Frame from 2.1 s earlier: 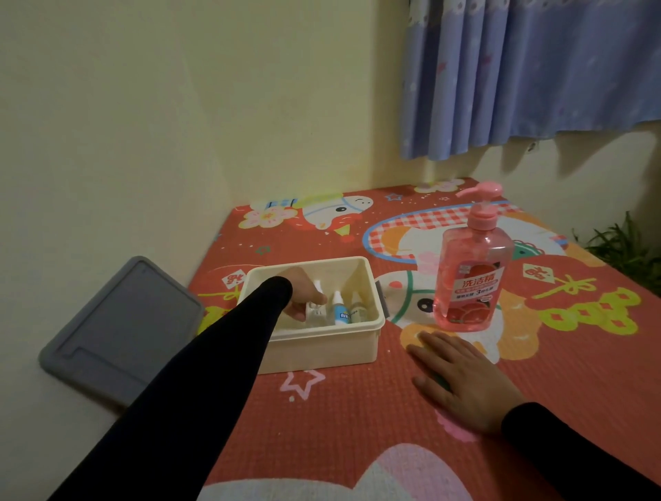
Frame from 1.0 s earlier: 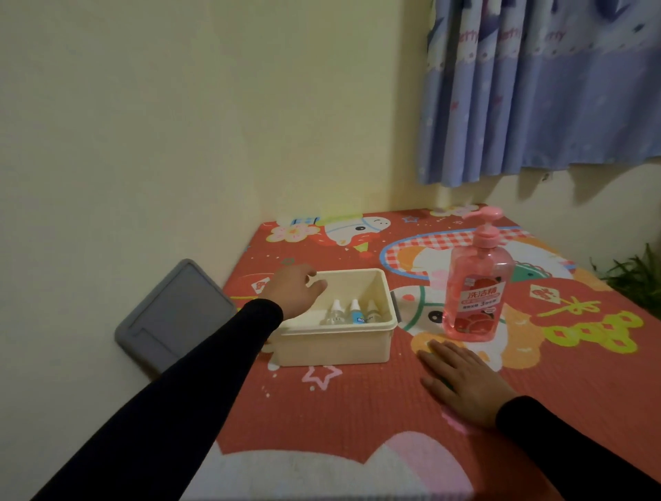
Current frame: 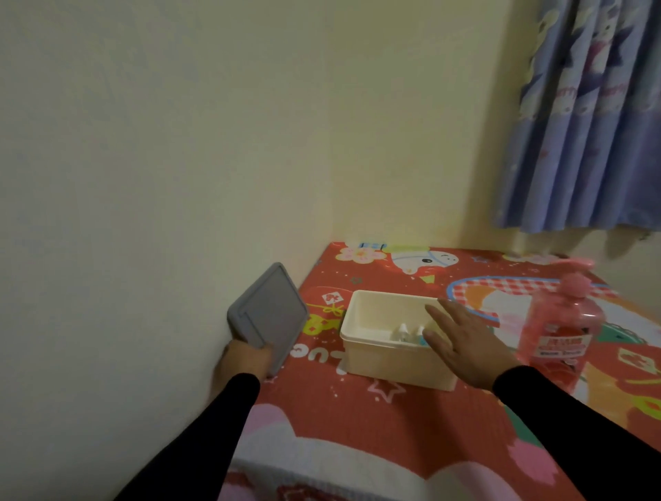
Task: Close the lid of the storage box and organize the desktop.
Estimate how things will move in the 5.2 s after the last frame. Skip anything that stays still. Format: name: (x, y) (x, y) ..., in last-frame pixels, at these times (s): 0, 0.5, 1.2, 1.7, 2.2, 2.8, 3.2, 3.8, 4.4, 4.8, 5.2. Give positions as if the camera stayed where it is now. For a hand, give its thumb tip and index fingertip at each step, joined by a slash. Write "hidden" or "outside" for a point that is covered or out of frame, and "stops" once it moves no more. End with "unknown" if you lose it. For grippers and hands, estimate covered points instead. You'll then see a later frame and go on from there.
gray plastic lid: (270, 315) (273, 307) (369, 273) (396, 290) (404, 311) (402, 318) stops
left hand: (269, 345)/(253, 354) (261, 328)/(258, 334) (320, 273)/(325, 266) (342, 278)/(347, 262) (351, 301)/(360, 298) (352, 306)/(354, 305) (381, 309)/(372, 290) (385, 312)/(372, 295) (362, 301)/(338, 306) (363, 299)/(349, 314) (365, 298)/(352, 310)
right hand: (426, 331)/(428, 303) (393, 314)/(395, 290) (423, 279)/(431, 272) (444, 289)/(453, 310) (443, 315)/(454, 312) (439, 322)/(450, 330) (428, 313)/(446, 293) (425, 322)/(438, 304) (427, 317)/(458, 330) (429, 317)/(453, 337) (429, 316)/(449, 334)

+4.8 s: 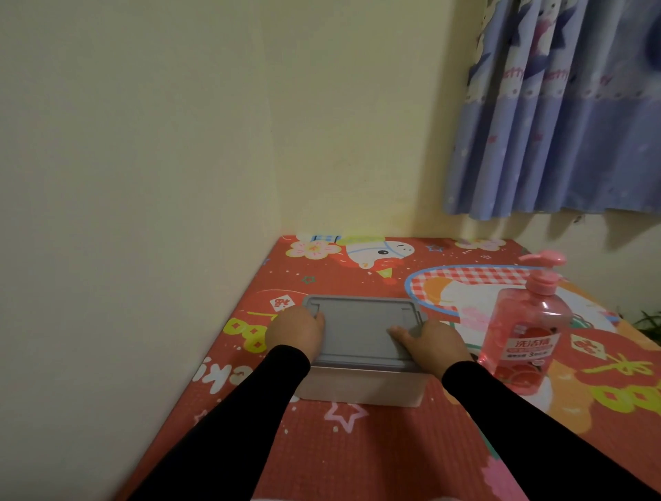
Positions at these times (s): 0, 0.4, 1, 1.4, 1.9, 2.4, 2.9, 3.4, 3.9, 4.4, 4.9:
gray plastic lid: (362, 332) (362, 331) (360, 333) (361, 332) (361, 306) (362, 277) (362, 269) stops
cream storage box: (362, 384) (362, 384) (357, 389) (360, 386) (359, 350) (361, 313) (361, 303) stops
left hand: (315, 309)/(300, 327) (317, 307)/(303, 323) (325, 330)/(318, 323) (328, 392)/(306, 331) (328, 356)/(313, 307) (334, 320)/(320, 283) (337, 308)/(323, 274) (336, 308)/(322, 283) (349, 339)/(333, 318) (367, 345)/(351, 324) (369, 349)/(353, 327)
right hand: (391, 325)/(419, 347) (392, 324)/(413, 342) (394, 347)/(410, 338) (389, 403)/(414, 337) (385, 361)/(406, 316) (384, 322)/(403, 286) (382, 309)/(401, 276) (387, 319)/(398, 296) (411, 358)/(427, 337) (473, 367)/(488, 374) (490, 336)/(549, 329)

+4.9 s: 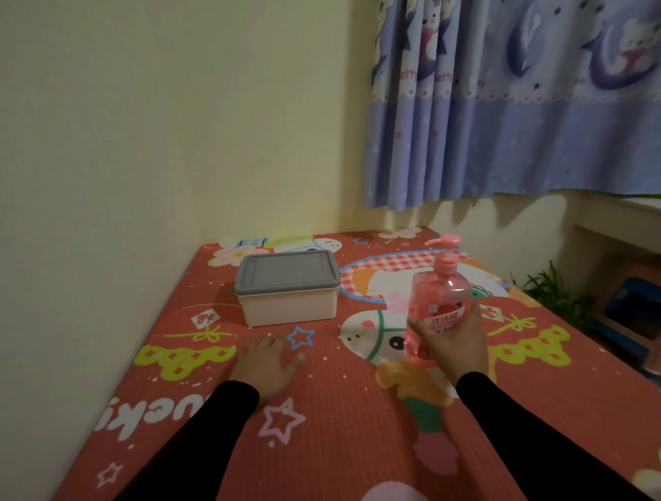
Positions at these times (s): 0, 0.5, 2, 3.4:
pink dish soap pump bottle: (439, 312) (436, 310) (369, 269) (367, 265)
right hand: (408, 319)/(456, 304) (403, 317)/(449, 293) (343, 274)/(378, 258) (339, 270)/(375, 255)

